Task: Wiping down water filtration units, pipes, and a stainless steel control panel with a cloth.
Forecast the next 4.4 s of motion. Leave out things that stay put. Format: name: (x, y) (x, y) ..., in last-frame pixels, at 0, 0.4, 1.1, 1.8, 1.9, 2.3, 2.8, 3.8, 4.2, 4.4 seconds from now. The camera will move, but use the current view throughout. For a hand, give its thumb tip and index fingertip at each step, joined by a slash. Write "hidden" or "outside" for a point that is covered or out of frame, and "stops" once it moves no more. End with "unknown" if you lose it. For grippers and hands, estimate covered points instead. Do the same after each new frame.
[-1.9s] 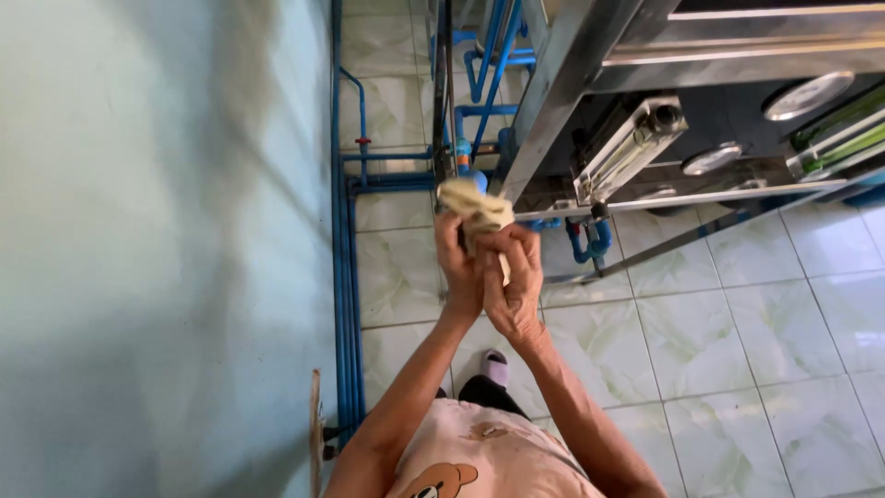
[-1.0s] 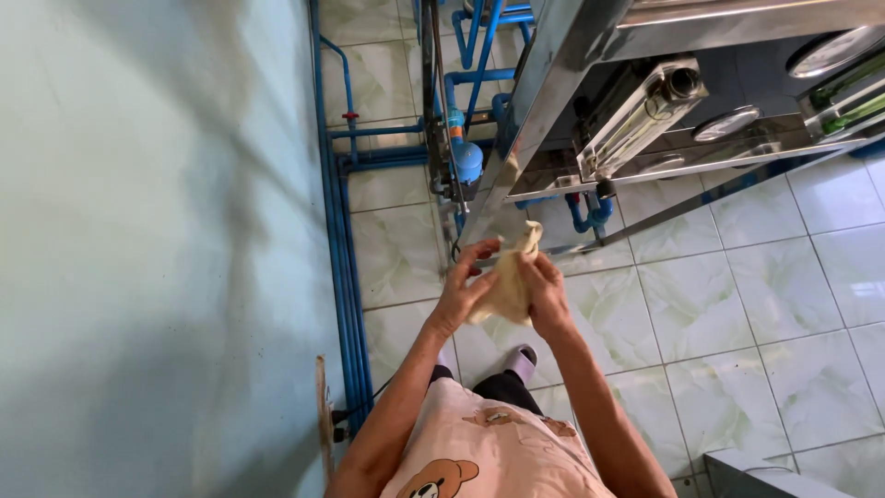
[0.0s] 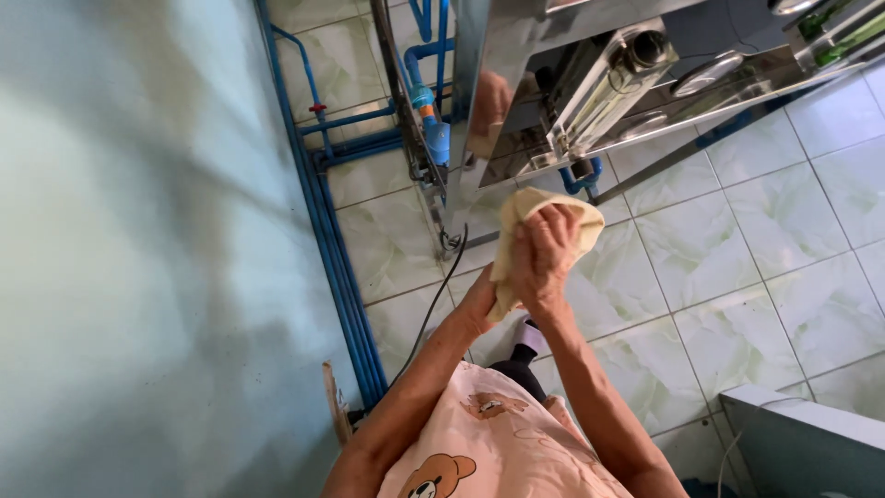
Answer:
pale yellow cloth: (526, 228) (533, 214) (528, 283) (474, 321) (470, 321) (510, 305) (493, 312) (500, 315) (509, 322) (504, 315)
left hand: (511, 258)/(527, 257) (499, 259)/(515, 251) (516, 328)/(528, 331) (475, 369)/(489, 362) (476, 362)/(491, 355) (509, 341)/(522, 339) (474, 356)/(483, 348) (507, 354)/(518, 351) (508, 365)/(520, 362) (503, 354)/(514, 350)
right hand: (521, 229)/(524, 208) (503, 218)/(501, 175) (520, 284)/(519, 260) (462, 327)/(453, 308) (465, 325)/(455, 301) (511, 304)/(505, 280) (470, 312)/(466, 280) (505, 310)/(496, 285) (509, 316)/(509, 282) (502, 313)/(504, 282)

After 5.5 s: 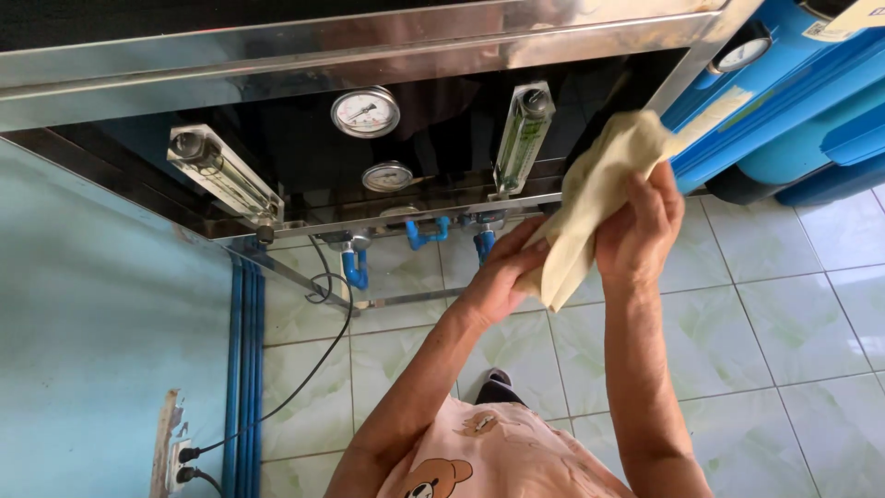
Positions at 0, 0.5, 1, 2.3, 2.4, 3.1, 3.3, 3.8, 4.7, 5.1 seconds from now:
pale yellow cloth: (597, 194) (570, 136) (446, 176) (414, 114) (375, 138) (294, 149) (186, 200) (289, 205) (226, 235) (257, 226)
left hand: (538, 243)/(557, 222) (522, 180)/(537, 152) (426, 246)/(427, 209) (414, 154)/(423, 126) (379, 161)/(385, 130) (295, 215)/(311, 200) (212, 237)/(226, 206) (278, 292)/(293, 259) (211, 342)/(224, 316) (238, 333)/(261, 310)
right hand: (628, 179)/(628, 139) (630, 91)/(628, 51) (480, 144)/(467, 102) outside outside/(357, 14) (315, 83)/(312, 89) (176, 103)/(149, 95) (277, 169)/(268, 147) (183, 228)/(174, 219) (241, 223)/(220, 207)

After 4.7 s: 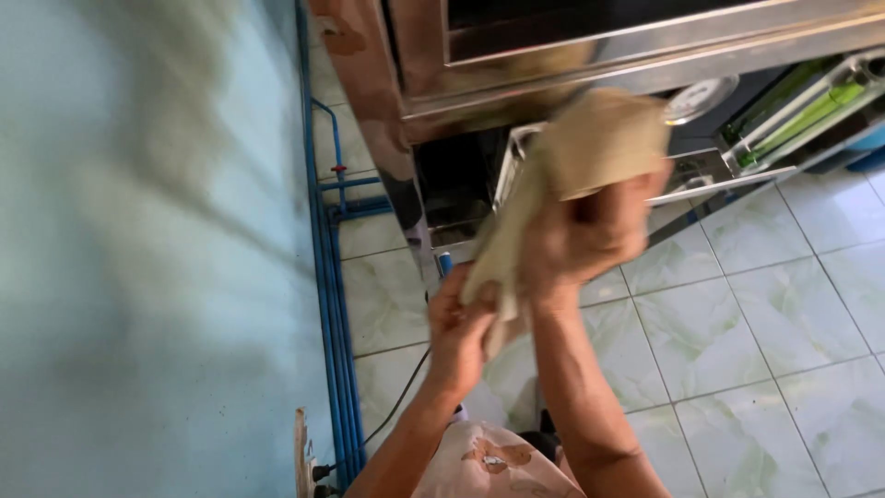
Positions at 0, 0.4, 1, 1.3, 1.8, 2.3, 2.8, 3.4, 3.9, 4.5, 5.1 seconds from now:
pale yellow cloth: (567, 173) (634, 157) (646, 108) (731, 30) outside outside outside (814, 29) (703, 107) (724, 68) (728, 23)
left hand: (494, 294)/(494, 270) (544, 281)/(553, 259) (622, 211)/(623, 186) (716, 156)/(712, 126) outside outside (777, 36)/(781, 6) (738, 154)/(733, 137) (680, 174)/(677, 157) (689, 154)/(689, 131) (697, 121)/(694, 103)
right hand: (553, 161)/(581, 144) (643, 148)/(656, 125) (619, 48)/outside outside outside outside outside outside (748, 51)/(756, 26) (771, 7)/outside outside

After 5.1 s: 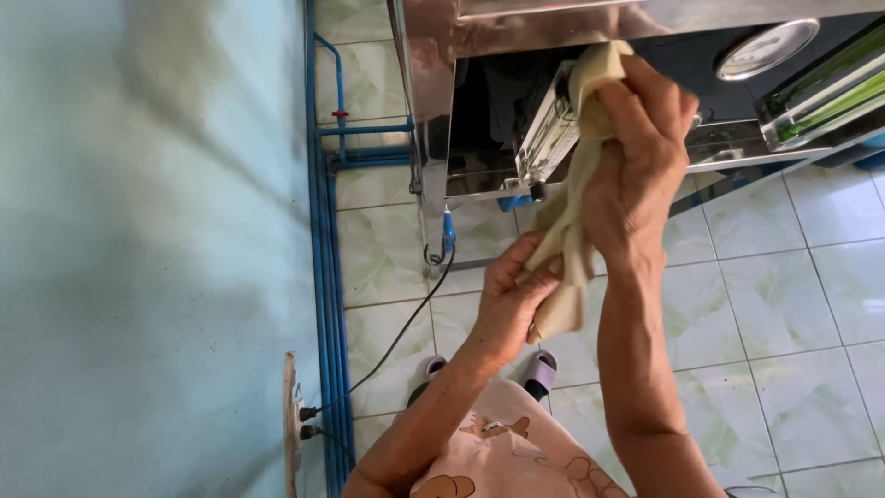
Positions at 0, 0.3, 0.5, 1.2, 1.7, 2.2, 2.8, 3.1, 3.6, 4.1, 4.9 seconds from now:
pale yellow cloth: (578, 187) (592, 181) (551, 124) (466, 215) (464, 219) (467, 218) (529, 217) (580, 204) (626, 273) (757, 137) (709, 145)
left hand: (556, 267)/(562, 239) (517, 293)/(525, 260) (472, 253)/(470, 216) (454, 269)/(449, 247) (477, 277)/(467, 250) (491, 277)/(483, 251) (538, 282)/(541, 261) (573, 270)/(577, 247) (605, 286)/(612, 267) (690, 210)/(694, 181) (644, 227)/(646, 204)
right hand: (615, 147)/(601, 99) (616, 165)/(632, 132) (551, 127)/(576, 100) (451, 178)/(449, 155) (429, 199)/(419, 169) (457, 203)/(439, 172) (525, 195)/(516, 166) (582, 181)/(578, 147) (661, 216)/(673, 185) (804, 92)/(840, 45) (754, 130)/(776, 87)

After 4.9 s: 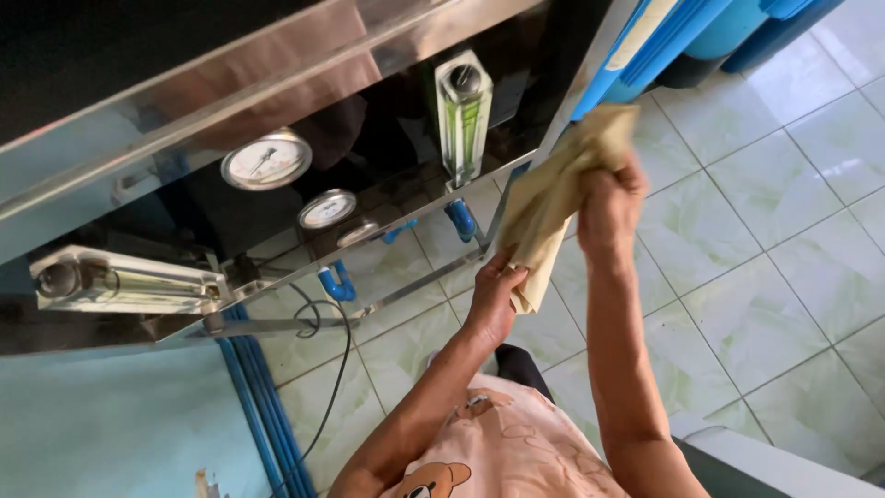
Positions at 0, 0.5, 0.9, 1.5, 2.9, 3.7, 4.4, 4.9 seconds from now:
pale yellow cloth: (560, 187) (542, 117) (511, 176) (475, 189) (399, 175) (375, 291) (311, 260) (290, 268)
left hand: (525, 268)/(525, 244) (490, 237)/(485, 212) (479, 281)/(470, 257) (465, 285)/(458, 257) (419, 230)/(419, 213) (415, 343)/(416, 337) (330, 343)/(307, 328) (334, 383)/(311, 383)
right hand: (589, 172)/(596, 132) (521, 119)/(524, 97) (487, 176)/(491, 148) (458, 195)/(466, 171) outside (373, 297)/(359, 277) (304, 292)/(296, 274) (301, 198)/(286, 196)

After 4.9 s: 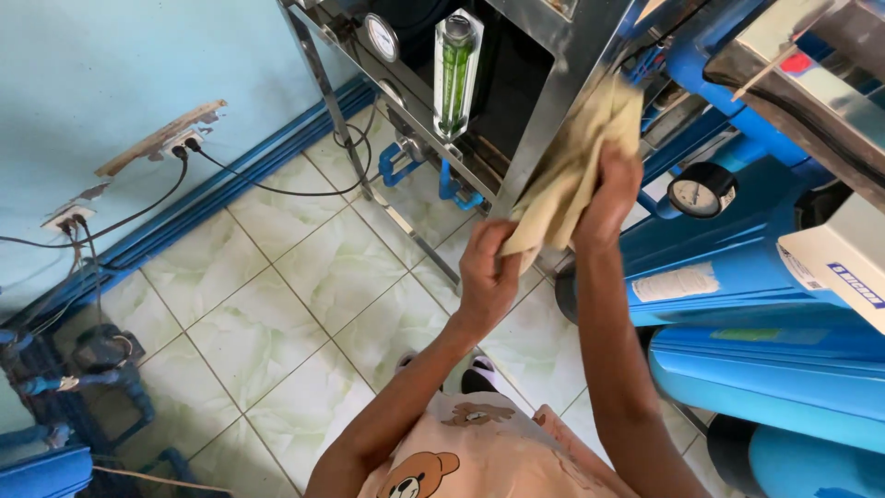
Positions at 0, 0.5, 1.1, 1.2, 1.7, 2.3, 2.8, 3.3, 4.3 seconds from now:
pale yellow cloth: (574, 166) (524, 240) (574, 221) (546, 243) (538, 240) (501, 229) (506, 241) (530, 228) (505, 249)
left hand: (517, 245)/(515, 227) (504, 282)/(502, 268) (541, 275)/(537, 252) (530, 291)/(530, 272) (499, 274)/(513, 262) (502, 275)/(514, 266) (523, 276)/(533, 269) (537, 265)/(545, 258) (537, 261)/(540, 257)
right hand: (617, 143)/(602, 137) (548, 202)/(538, 211) (624, 165)/(604, 167) (585, 196)/(575, 190) (552, 260)/(546, 250) (571, 257)/(564, 237) (564, 263)/(569, 247) (579, 246)/(598, 242) (531, 271)/(541, 268)

